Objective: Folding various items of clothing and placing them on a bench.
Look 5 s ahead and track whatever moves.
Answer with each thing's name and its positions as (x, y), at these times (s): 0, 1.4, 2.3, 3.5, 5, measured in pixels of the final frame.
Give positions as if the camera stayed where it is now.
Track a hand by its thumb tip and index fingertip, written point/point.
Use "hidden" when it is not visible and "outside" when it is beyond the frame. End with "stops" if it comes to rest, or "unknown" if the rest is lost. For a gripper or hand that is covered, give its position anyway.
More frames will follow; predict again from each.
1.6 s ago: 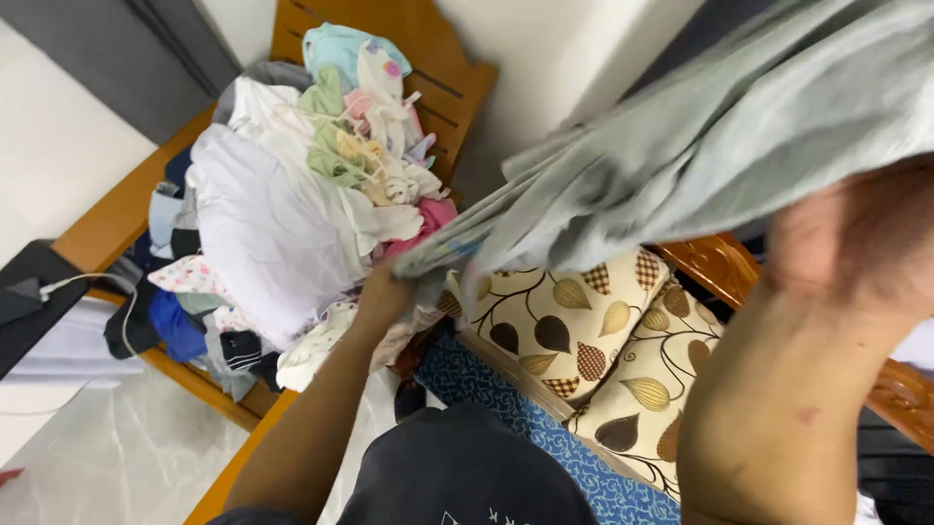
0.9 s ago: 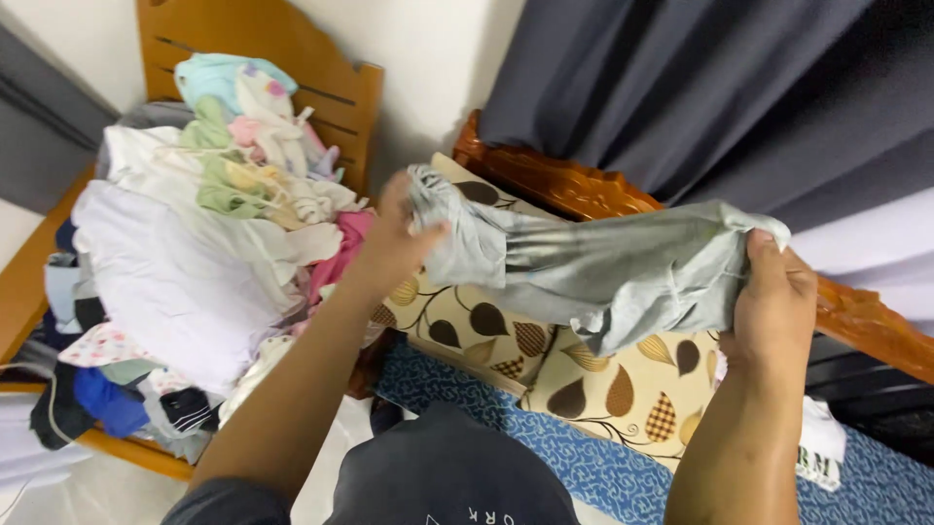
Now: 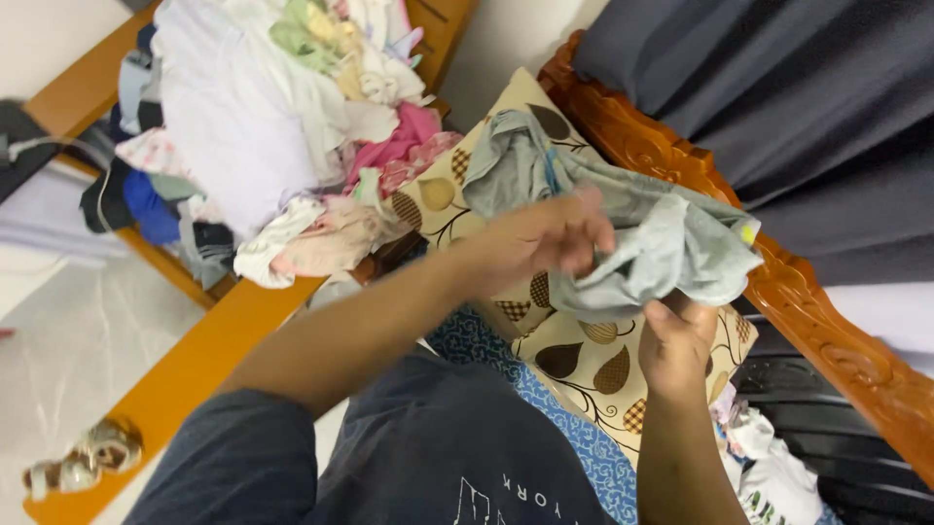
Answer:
grey T-shirt with cartoon print: (628, 233) (464, 204) (602, 227) (611, 277) (633, 179)
left hand: (576, 194)/(598, 232) (441, 101)/(450, 89) (461, 210)/(470, 184) (633, 295)/(633, 258) (622, 148)/(628, 159)
right hand: (652, 309)/(680, 235) (495, 207)/(500, 189) (781, 263)/(741, 220) (692, 313)/(678, 313) (709, 133)/(672, 128)

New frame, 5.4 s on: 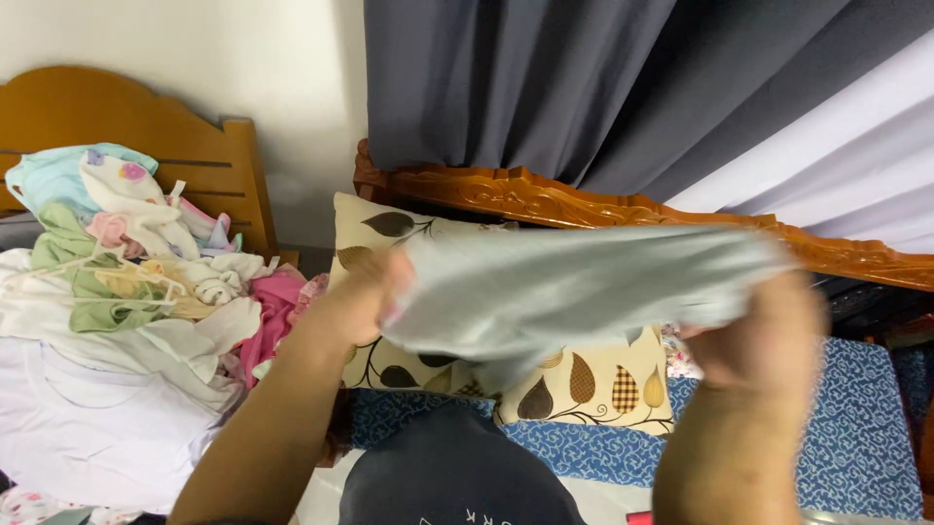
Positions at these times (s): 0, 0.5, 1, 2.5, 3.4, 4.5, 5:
grey T-shirt with cartoon print: (562, 292) (590, 312) (572, 339) (501, 307) (598, 343) (508, 313) (550, 313)
left hand: (439, 280)/(465, 261) (533, 325)/(544, 324) (467, 363)/(457, 328) (489, 209)/(507, 224) (539, 340)/(536, 304) (541, 211)/(570, 216) (566, 303)/(554, 194)
right hand: (759, 262)/(722, 276) (645, 290)/(644, 227) (656, 277)/(642, 286) (512, 359)/(524, 310) (682, 273)/(642, 252) (555, 307)/(541, 287) (495, 254)/(500, 257)

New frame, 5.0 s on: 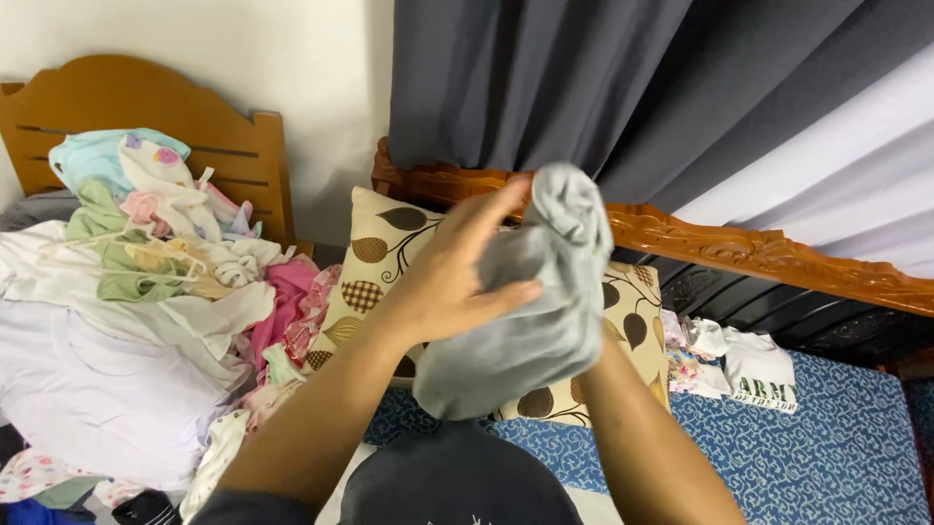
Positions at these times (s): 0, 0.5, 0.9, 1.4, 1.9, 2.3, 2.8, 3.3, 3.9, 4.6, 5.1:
grey T-shirt with cartoon print: (533, 306) (497, 311) (449, 289) (492, 300) (507, 311) (492, 316) (477, 309) (472, 334) (503, 366) (550, 440) (567, 438)
left hand: (542, 291)/(530, 184) (356, 290)/(356, 273) (185, 191)/(193, 177) (459, 360)/(432, 312) (372, 306)/(369, 293) (353, 316)/(348, 293) (363, 330)/(368, 311) (333, 319)/(339, 307) (382, 413)/(354, 384) (279, 467)/(288, 446) (124, 310)/(127, 279)
right hand: (483, 251)/(489, 254) (601, 304)/(609, 321) (782, 272)/(746, 279) (621, 338)/(621, 337) (719, 357)/(708, 343) (610, 402)/(609, 420) (595, 395)/(601, 393) (587, 460)/(559, 464) (699, 482)/(677, 453) (897, 516)/(897, 523) outside

